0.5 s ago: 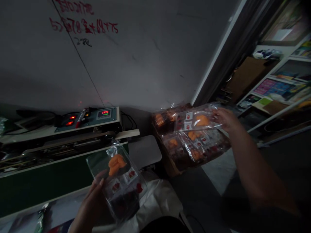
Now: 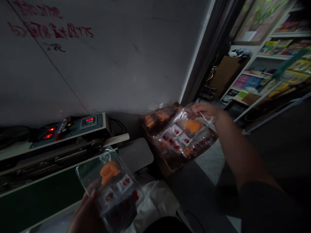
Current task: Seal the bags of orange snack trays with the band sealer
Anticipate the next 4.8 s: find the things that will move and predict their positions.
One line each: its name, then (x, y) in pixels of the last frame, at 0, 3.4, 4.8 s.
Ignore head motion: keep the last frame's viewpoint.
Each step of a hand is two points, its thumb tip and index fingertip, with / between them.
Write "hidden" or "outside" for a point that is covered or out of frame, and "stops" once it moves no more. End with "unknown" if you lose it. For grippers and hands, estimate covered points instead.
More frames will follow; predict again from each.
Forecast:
clear bag with orange snack tray: (112, 189) outside outside
left hand: (101, 190)/(101, 179) outside outside

